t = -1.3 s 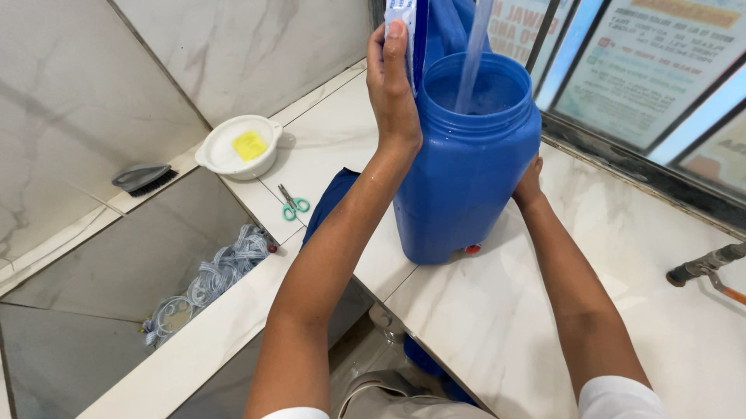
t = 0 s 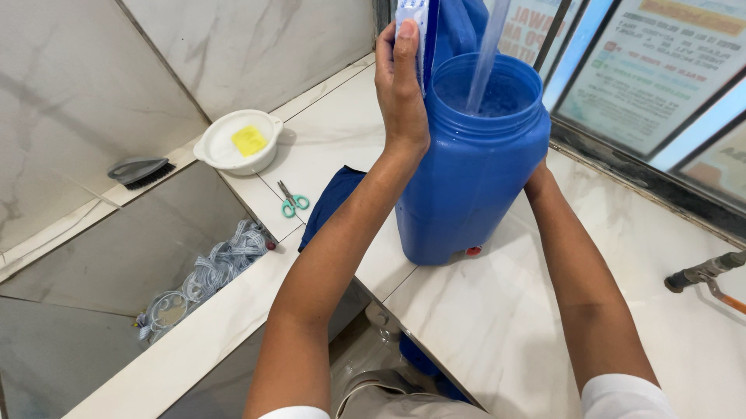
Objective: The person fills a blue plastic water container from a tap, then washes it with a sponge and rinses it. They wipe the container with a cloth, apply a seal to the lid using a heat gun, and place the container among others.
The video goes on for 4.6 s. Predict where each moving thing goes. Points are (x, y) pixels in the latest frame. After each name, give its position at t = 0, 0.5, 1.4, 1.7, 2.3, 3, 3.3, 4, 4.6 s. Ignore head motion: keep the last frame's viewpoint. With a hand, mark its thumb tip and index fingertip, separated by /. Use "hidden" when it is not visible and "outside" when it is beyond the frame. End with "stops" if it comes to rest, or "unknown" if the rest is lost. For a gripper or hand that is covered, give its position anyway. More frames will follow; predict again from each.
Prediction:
blue lid with white printed seal: (417, 35) (419, 34) (418, 34) (417, 35) (427, 25) (425, 21) (419, 27) (437, 27) (464, 87)
left hand: (407, 40)/(418, 23) (411, 40)/(418, 22) (408, 37)/(415, 21) (408, 37)/(415, 21) (421, 38)/(427, 18) (419, 33)/(422, 15) (411, 37)/(415, 19) (441, 53)/(423, 20) (489, 107)/(465, 75)
right hand: (486, 118)/(487, 100) (486, 117)/(488, 98) (509, 180)/(514, 169) (504, 187)/(513, 169) (489, 140)/(490, 127) (494, 154)/(497, 140) (514, 187)/(521, 167) (557, 76)/(556, 59) (504, 82)/(469, 61)

